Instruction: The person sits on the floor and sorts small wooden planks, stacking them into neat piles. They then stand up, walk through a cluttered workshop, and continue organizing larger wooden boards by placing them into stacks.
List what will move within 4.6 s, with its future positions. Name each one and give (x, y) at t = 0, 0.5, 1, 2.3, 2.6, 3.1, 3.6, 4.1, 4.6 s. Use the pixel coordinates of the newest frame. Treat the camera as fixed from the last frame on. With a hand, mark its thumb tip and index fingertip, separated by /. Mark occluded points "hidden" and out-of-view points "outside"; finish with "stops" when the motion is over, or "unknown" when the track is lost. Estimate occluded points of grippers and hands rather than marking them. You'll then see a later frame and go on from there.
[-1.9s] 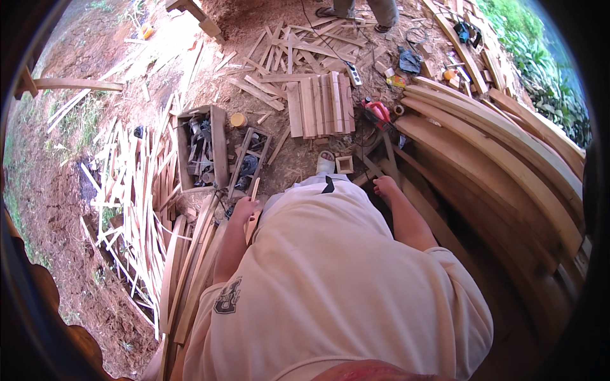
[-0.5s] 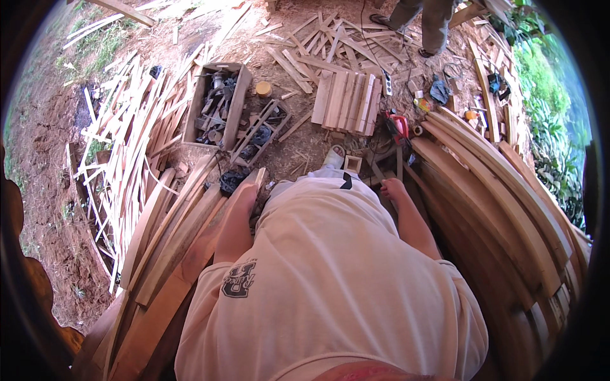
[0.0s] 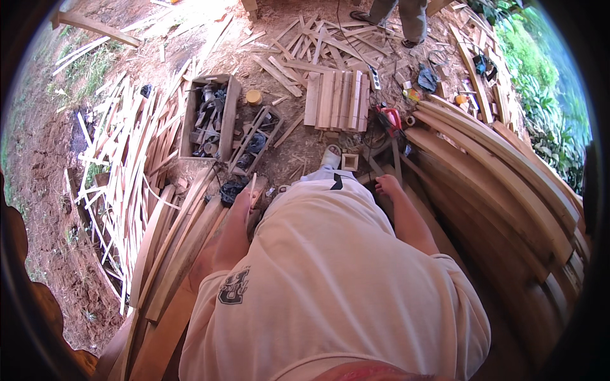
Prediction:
bundle of short wooden slats: (252, 193) (249, 206) (253, 199) (259, 210) (255, 215) (248, 209) (249, 220) (252, 217) (250, 231)
left hand: (252, 190)/(253, 195) (253, 199)/(254, 205) (255, 199)/(255, 204) (259, 218)/(256, 217) (257, 220)/(259, 223) (251, 218)/(250, 218) (245, 221)/(250, 227) (254, 222)/(252, 223) (250, 218)/(250, 225)
right hand: (375, 177)/(375, 181) (370, 187)/(371, 190) (370, 189)/(371, 192) (364, 184)/(366, 187) (359, 191)/(360, 194) (358, 198)/(359, 202) (351, 193)/(353, 196) (357, 198)/(359, 202) (357, 191)/(358, 196)

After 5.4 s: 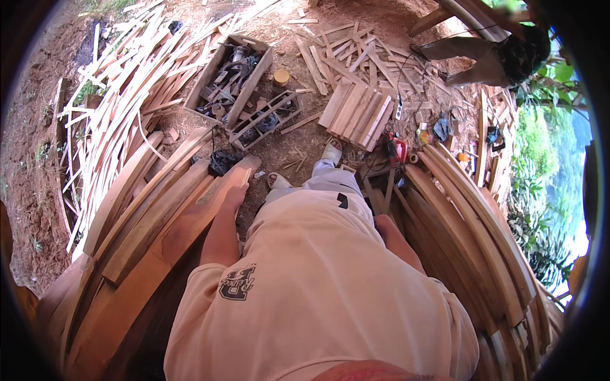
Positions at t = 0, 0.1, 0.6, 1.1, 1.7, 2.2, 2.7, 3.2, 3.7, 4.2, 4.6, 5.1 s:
bundle of short wooden slats: (242, 187) (248, 183) (309, 148) (318, 120) (308, 113) (303, 114) (302, 111) (298, 104) (285, 81) (290, 78) (306, 91) (309, 102)
long flat wooden slat: hidden hidden hidden hidden hidden (357, 50) (353, 54) (346, 52) (327, 42) (344, 60) (313, 98) (319, 91)
left hand: (249, 184)/(244, 194) (253, 181)/(250, 193) (313, 151)/(303, 158) (319, 124)/(311, 124) (308, 117)/(301, 113) (303, 118)/(296, 115) (302, 115)/(294, 113) (300, 108)/(292, 106) (289, 81)/(288, 85) (294, 63)/(298, 69) (311, 77)/(314, 85) (318, 86)/(320, 96)
right hand: (370, 218)/(370, 221) (377, 203)/(377, 206) (364, 108)/(364, 103) (341, 92)/(341, 92) (334, 62)/(338, 63) (359, 65)/(357, 62) (359, 70)/(355, 68) (341, 60)/(338, 58) (329, 44)/(328, 42) (362, 32)/(359, 29) (336, 55)/(331, 54) (350, 53)/(345, 50)

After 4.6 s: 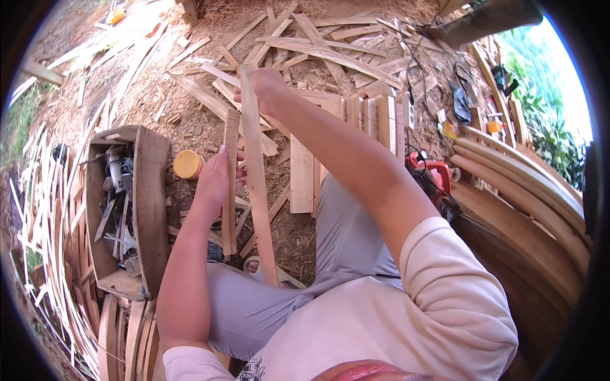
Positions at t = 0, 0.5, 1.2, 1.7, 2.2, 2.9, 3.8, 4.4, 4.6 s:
bundle of short wooden slats: (230, 181) (243, 207) (219, 219) (228, 231) (223, 263) (222, 266) (235, 257) (242, 252) (228, 232)
long flat wooden slat: (257, 176) (257, 162) (234, 191) (243, 197) (229, 213) (229, 218) (243, 206) (245, 214) (230, 208)
long thin pointed wooden strip: hidden hidden hidden (310, 49) (310, 49) (310, 49) (321, 34) outside (297, 0)
left hand: (222, 147)/(239, 158) (245, 161)/(263, 177) (236, 191)/(237, 198) (239, 232)/(241, 238) (239, 268)/(236, 266) (238, 272)/(234, 269) (251, 262)/(247, 259) (254, 256)/(255, 256) (240, 229)/(244, 230)
right hand: (254, 69)/(245, 73) (281, 53)/(270, 53) (277, 105)/(287, 103) (335, 62)/(336, 62) (344, 52)/(341, 40) (342, 58)/(342, 53) (325, 36)/(327, 41) outside (290, 0)/(294, 5)

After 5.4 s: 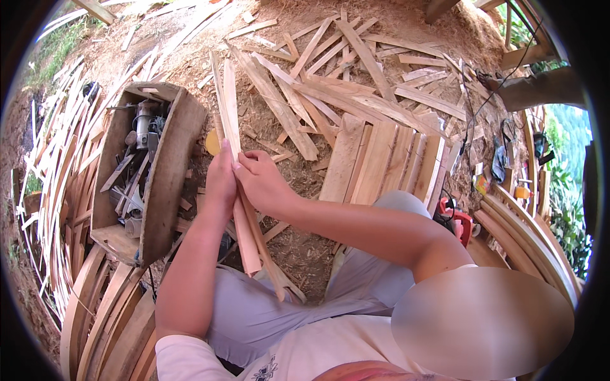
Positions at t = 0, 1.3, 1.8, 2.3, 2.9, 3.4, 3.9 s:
bundle of short wooden slats: (238, 200) (209, 232) (219, 221) (214, 218) (216, 218) (221, 220) (211, 216)
long flat wooden slat: (234, 157) (215, 221) (225, 207) (219, 204) (221, 203) (226, 203) hidden
long thin pointed wooden strip: (238, 186) (226, 213) (235, 206) (227, 205) (230, 204) (234, 204) (218, 199)
pale narrow wooden strip: (284, 78) (284, 78) (284, 78) (308, 63) (305, 76) (300, 79) (285, 110)
left hand: (223, 140)/(241, 156) (215, 223)/(224, 225) (227, 207)/(235, 209) (220, 205)/(228, 207) (222, 208)/(230, 209) (228, 207)/(234, 215) (217, 191)/(224, 199)
right hand: (238, 163)/(237, 158) (319, 50)/(322, 48) (331, 110)/(332, 109) (338, 99)/(340, 99) (317, 115)/(324, 113) (299, 88)/(309, 87) (291, 46)/(292, 52)

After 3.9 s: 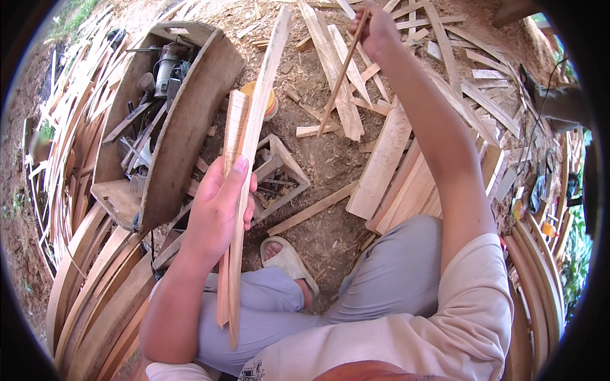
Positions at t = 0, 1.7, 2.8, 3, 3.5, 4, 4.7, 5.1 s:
bundle of short wooden slats: (232, 190) (269, 182) (269, 146) (273, 135) (276, 134) (270, 143) (286, 157) (293, 173)
long thin pointed wooden strip: (244, 167) (279, 169) (272, 149) (276, 139) (280, 137) (274, 143) (288, 159) (295, 175)
pale narrow wooden strip: (343, 74) (357, 39) (367, 66) (305, 113) (293, 102) (286, 100) (280, 115) (281, 131)
left hand: (246, 159)/(254, 170) (288, 175)/(284, 171) (282, 104)/(281, 115) (283, 93)/(294, 106) (293, 87)/(302, 102) (297, 118)/(286, 119) (302, 152)/(289, 144) (305, 176)/(295, 165)
right hand: (362, 3)/(361, 10) (379, 78)/(381, 71) (329, 111)/(329, 114) (308, 131)/(306, 128) (295, 135)/(295, 131) (514, 153)/(511, 159) (496, 133)/(500, 144) (493, 132)/(496, 142)

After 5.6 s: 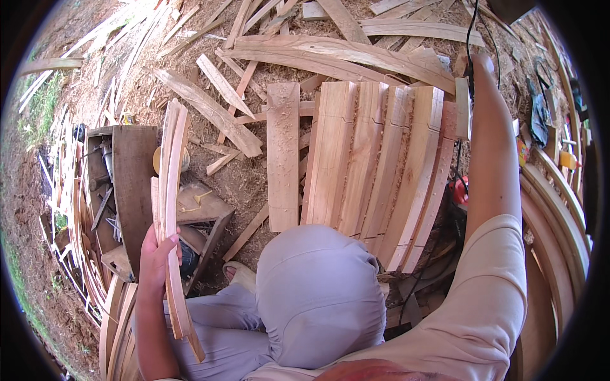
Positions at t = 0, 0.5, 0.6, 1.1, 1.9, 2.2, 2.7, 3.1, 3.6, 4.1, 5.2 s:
bundle of short wooden slats: (168, 238) (180, 237) (179, 238) (178, 241) (178, 240) (172, 227) (200, 234) (146, 340) hidden hidden (71, 360)
long thin pointed wooden strip: (171, 238) (182, 237) (181, 238) (180, 241) (181, 240) (175, 228) (203, 240) (150, 345) hidden hidden (77, 364)
pale narrow wooden strip: (172, 195) (187, 197) (185, 198) (184, 199) (188, 200) (183, 193) hidden hidden hidden hidden hidden
light wooden stick: hidden (460, 30) (460, 30) (460, 30) (479, 40) (507, 66) (558, 201) hidden hidden hidden outside
left hand: (175, 236)/(174, 226) (188, 240)/(185, 227) (187, 242)/(184, 229) (184, 242)/(183, 232) (187, 246)/(185, 231) (179, 243)/(178, 226) (211, 246)/(207, 228) (158, 352)/(159, 340) unknown
right hand: (460, 59)/(468, 65) (448, 68)/(457, 71) (450, 63)/(460, 67) (449, 66)/(462, 73) (476, 64)/(487, 62) (496, 113)/(508, 108) (488, 230)/(493, 225) outside/(462, 368) unknown

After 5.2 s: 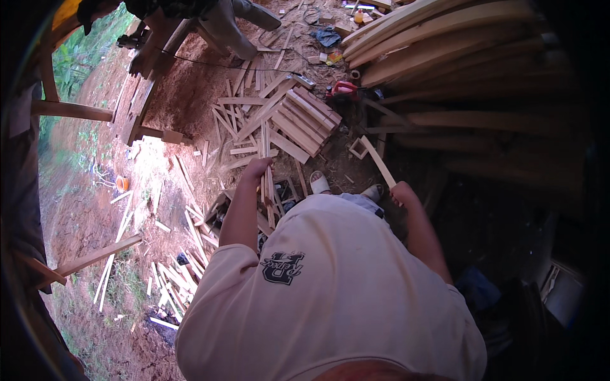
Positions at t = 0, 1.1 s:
bundle of short wooden slats: (266, 171) (263, 144)
long thin pointed wooden strip: (268, 173) (264, 146)
light wooden stick: (379, 164) (322, 101)
left hand: (270, 161)/(270, 165) (269, 138)/(267, 135)
right hand: (390, 193)/(392, 196) (355, 160)/(354, 172)

